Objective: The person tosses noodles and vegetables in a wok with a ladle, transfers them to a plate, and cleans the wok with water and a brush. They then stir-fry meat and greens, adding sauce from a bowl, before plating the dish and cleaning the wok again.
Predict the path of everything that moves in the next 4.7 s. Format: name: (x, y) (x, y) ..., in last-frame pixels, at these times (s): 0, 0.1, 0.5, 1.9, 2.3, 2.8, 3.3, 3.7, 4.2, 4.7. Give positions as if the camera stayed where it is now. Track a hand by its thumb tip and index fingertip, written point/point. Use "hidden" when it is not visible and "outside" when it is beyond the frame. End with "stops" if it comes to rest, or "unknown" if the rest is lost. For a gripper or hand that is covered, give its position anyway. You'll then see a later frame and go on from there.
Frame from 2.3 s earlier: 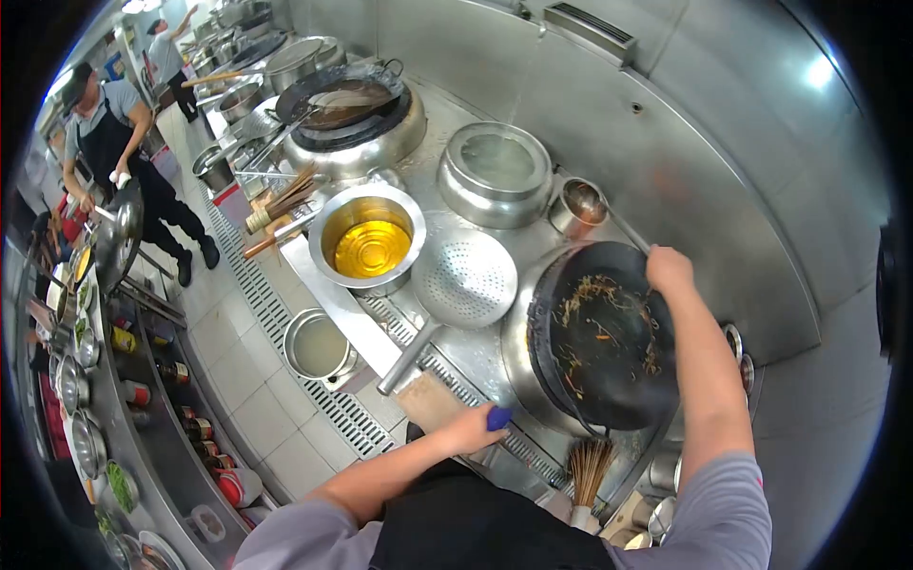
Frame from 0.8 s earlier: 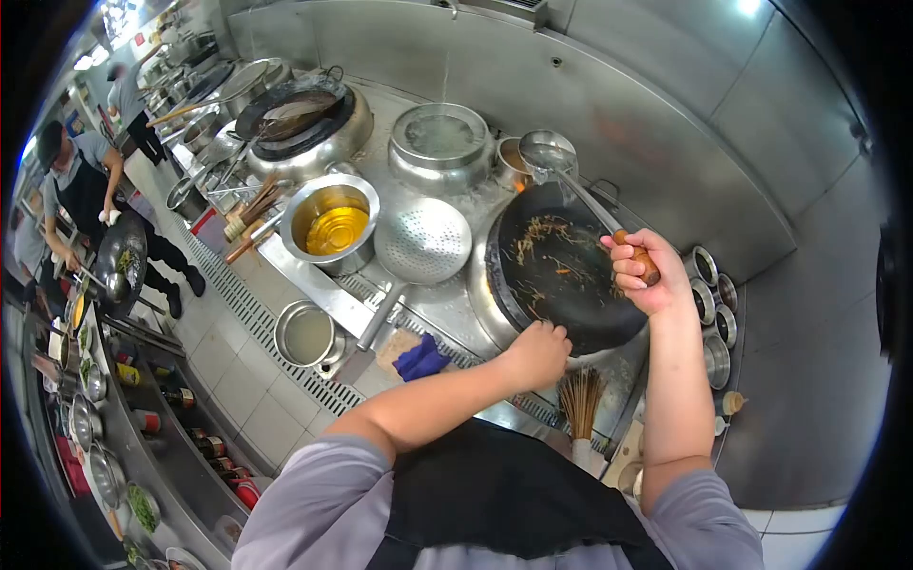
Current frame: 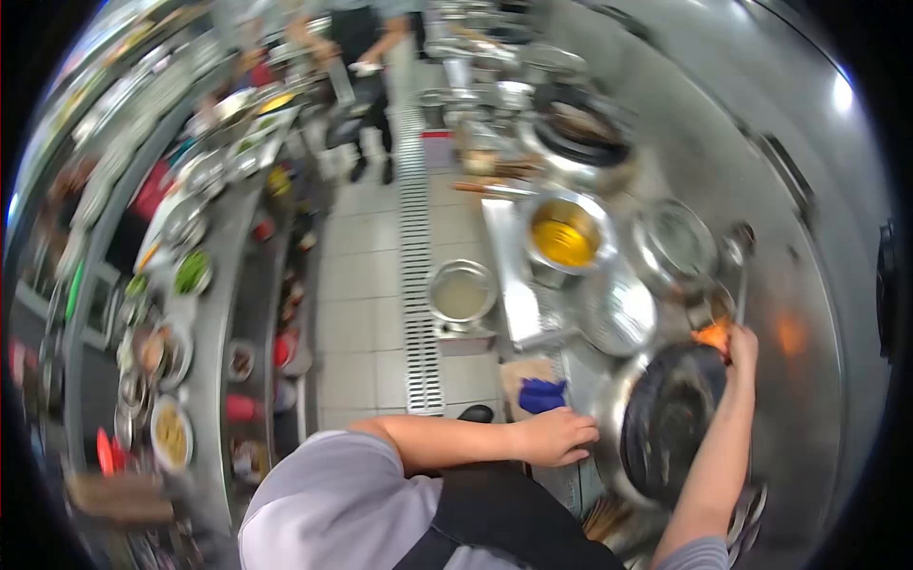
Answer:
steel ladle with wooden handle: (742, 292) (714, 280) (712, 285) (697, 278) (735, 324) (720, 482) (678, 494) (673, 431) (649, 415) (659, 410)
bamboo wok brush: (605, 519) (605, 519) (605, 519) (605, 519) (605, 519) (605, 519) (605, 519) (595, 527) (714, 501) (687, 419)
left hand: (581, 453)/(591, 436) (519, 426)/(522, 410) (453, 405)/(449, 395) (436, 399)/(430, 394) (485, 457)/(487, 452) (507, 506)/(519, 504) (602, 528)/(600, 521) (616, 470)/(658, 449) (608, 420)/(616, 401) (630, 414)/(644, 391)
right hand: (728, 329)/(726, 331) (707, 306)/(706, 312) (731, 302)/(716, 301) (707, 290)/(704, 292) (751, 361)/(737, 351) (706, 535)/(703, 527) (648, 534)/(646, 522) (558, 554)/(587, 554) (683, 556)/(713, 536) (693, 451)/(699, 433)

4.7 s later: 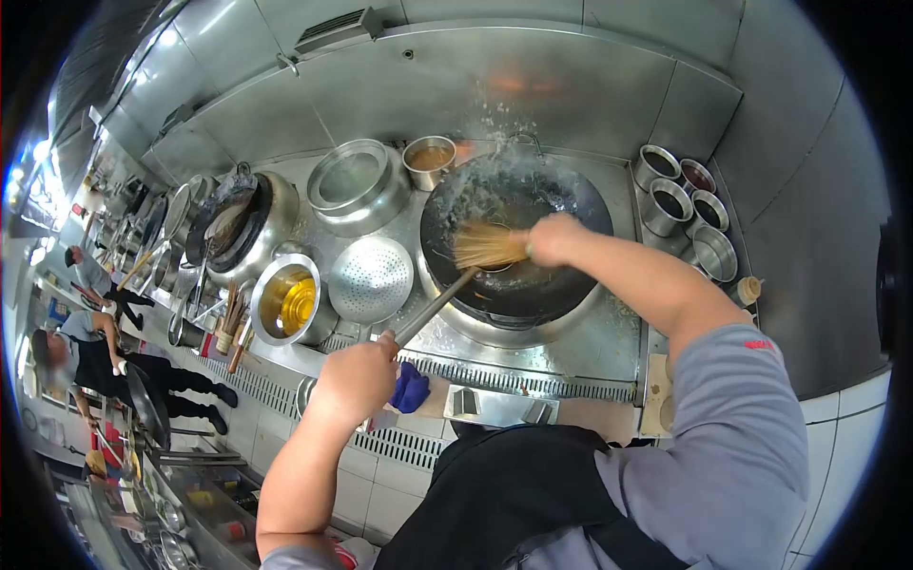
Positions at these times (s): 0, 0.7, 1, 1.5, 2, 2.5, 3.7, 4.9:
steel ladle with wooden handle: (435, 306) (428, 329) (420, 315) (367, 280) (369, 343) (357, 336) stops
bamboo wok brush: (499, 245) (548, 223) (547, 209) (480, 281) (482, 210) (479, 241) (483, 230) (560, 287)
left hand: (394, 364)/(387, 334) (387, 393)/(378, 398) (396, 397)/(390, 403) (373, 377)/(363, 368) (374, 408)/(365, 401) (386, 392)/(369, 366) (530, 333)/(514, 338) (505, 357)/(508, 325)
right hand: (528, 257)/(514, 240) (587, 260)/(578, 220) (578, 248)/(572, 207) (520, 277)/(517, 258) (493, 233)/(496, 225) (501, 253)/(507, 248) (500, 241)/(504, 232) (575, 297)/(580, 291)

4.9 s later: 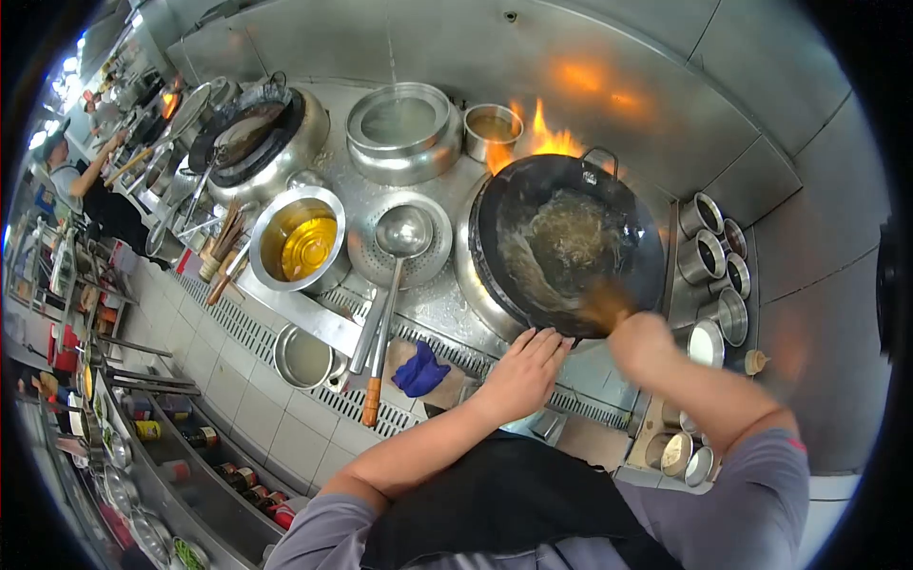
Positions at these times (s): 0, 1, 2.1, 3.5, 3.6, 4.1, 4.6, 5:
black wok: (571, 245) hidden (576, 246) (568, 187) (544, 175) (551, 277) (564, 243) (570, 245)
bamboo wok brush: (608, 309) (579, 218) (636, 185) (701, 390) (696, 387) (736, 280) (634, 172) (638, 183)
right hand: (627, 326)/(630, 320) (604, 252)/(606, 252) (652, 205)/(655, 191) (705, 446)/(717, 405) (702, 442)/(712, 406) (754, 327)/(746, 293) (613, 203)/(620, 196) (646, 221)/(653, 209)

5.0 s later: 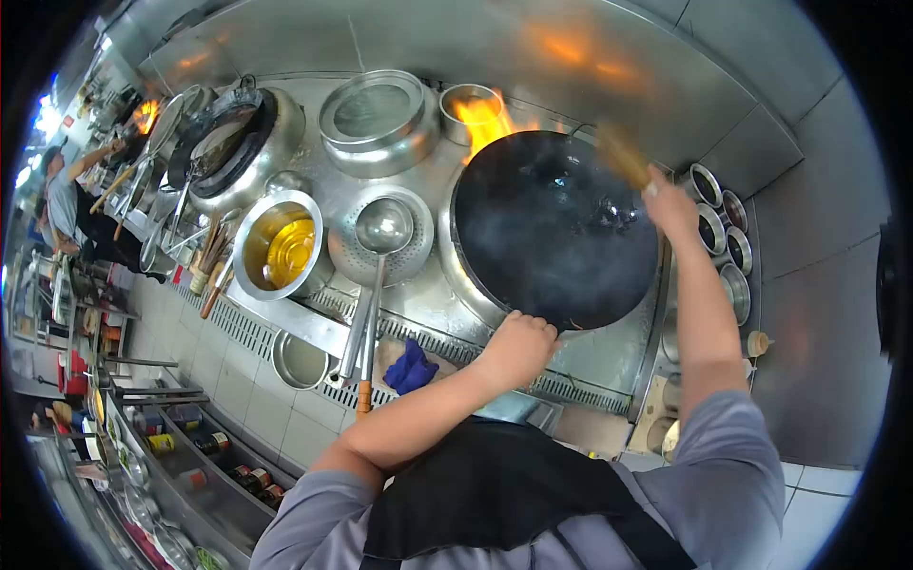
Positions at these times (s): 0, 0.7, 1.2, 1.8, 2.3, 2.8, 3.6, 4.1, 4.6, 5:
bamboo wok brush: (628, 161) (611, 154) (598, 159) (686, 295) (607, 404) hidden hidden hidden (326, 398) hidden
fine mesh skimmer: (218, 140) (218, 140) (218, 140) (218, 140) (218, 140) (218, 140) (202, 131) (191, 127) (193, 118) (266, 89)
left hand: (557, 345)/(544, 342) (546, 362)/(562, 334) (549, 367)/(563, 334) (467, 425)/(468, 398) (323, 494)/(318, 480) (263, 517)/(258, 509) (242, 495)/(248, 496) (236, 485)/(242, 487) stops
right hand: (637, 202)/(645, 188) (619, 191)/(625, 180) (606, 187)/(609, 174) (659, 326)/(684, 304) (577, 395)/(588, 402) (175, 368)/(181, 331) (199, 162)/(206, 160) (184, 160)/(181, 158) (195, 164)/(195, 164) (257, 148)/(264, 148)

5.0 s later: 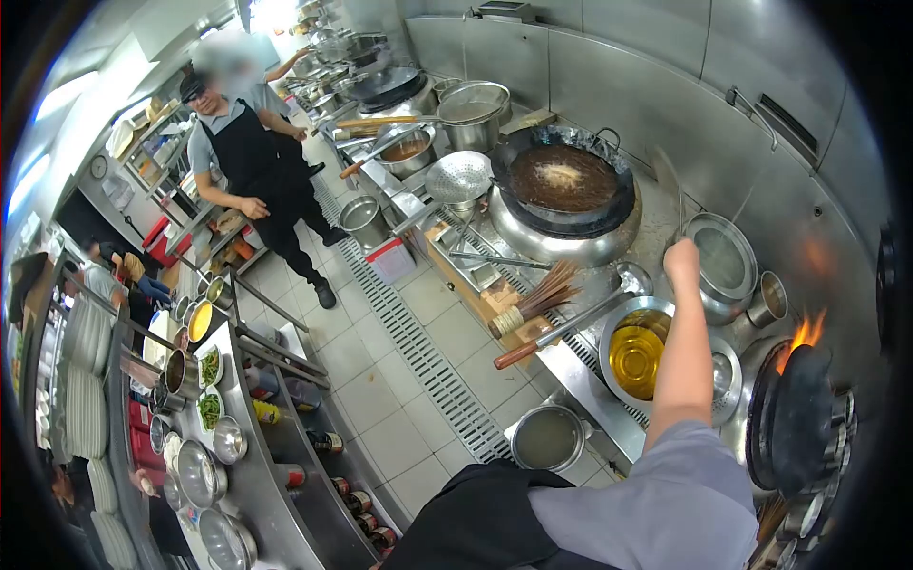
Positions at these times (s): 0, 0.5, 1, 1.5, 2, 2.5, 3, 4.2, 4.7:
fine mesh skimmer: (671, 182) (571, 159) (575, 156) (553, 178) hidden hidden hidden hidden hidden
left hand: (400, 538)/(398, 539) (399, 553)/(398, 554) (406, 559)/(404, 561) outside outside outside outside outside outside
right hand: (672, 248)/(671, 250) (629, 202)/(626, 202) (636, 210)/(634, 214) (560, 237)/(564, 230) (521, 220)/(537, 197) (461, 493)/(439, 471) outside outside outside

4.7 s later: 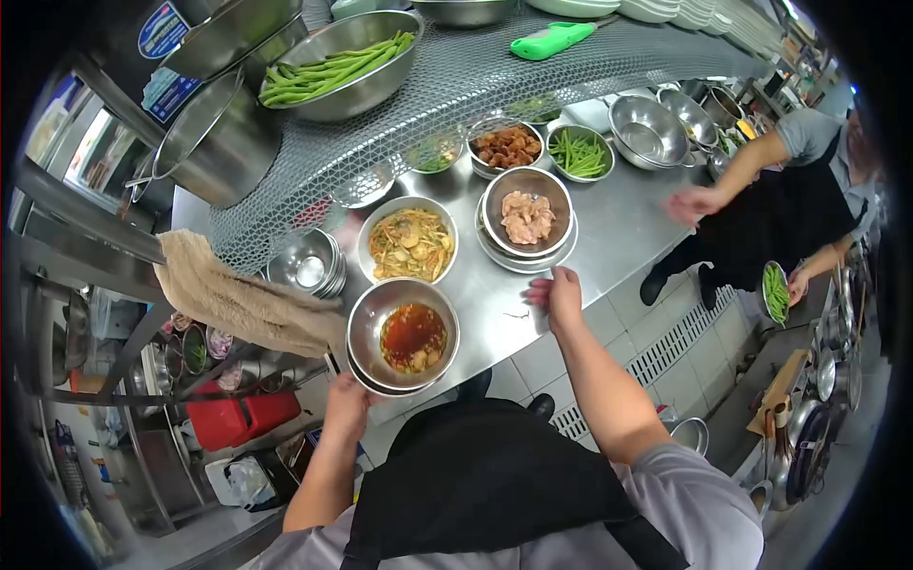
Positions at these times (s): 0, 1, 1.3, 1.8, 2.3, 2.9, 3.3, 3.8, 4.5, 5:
steel ladle with wooden handle: hidden hidden hidden (678, 563) (678, 563) outside (712, 567) outside outside outside
shallow metal dish of ingredients: (388, 373) (405, 355) (405, 355) (405, 355) (405, 355) hidden hidden hidden hidden hidden
small steel bowl of chopped scallions and garlic: (432, 150) (432, 150) (434, 169) (429, 145) (403, 106) (464, 199) (642, 398) (711, 514) (698, 556) outside
left hand: (371, 370)/(379, 364) (425, 336)/(438, 334) (449, 168)/(451, 172) (421, 152)/(422, 152) (409, 124)/(394, 121) (454, 211)/(458, 211) (600, 406)/(602, 392) (700, 485)/(698, 484) (690, 522)/(689, 521) (680, 538)/(678, 536)
right hand: (555, 266)/(549, 270) (547, 293)/(539, 303) (536, 305)/(530, 313) (572, 412)/(568, 414) (631, 569)/(619, 552) outside outside outside outside outside

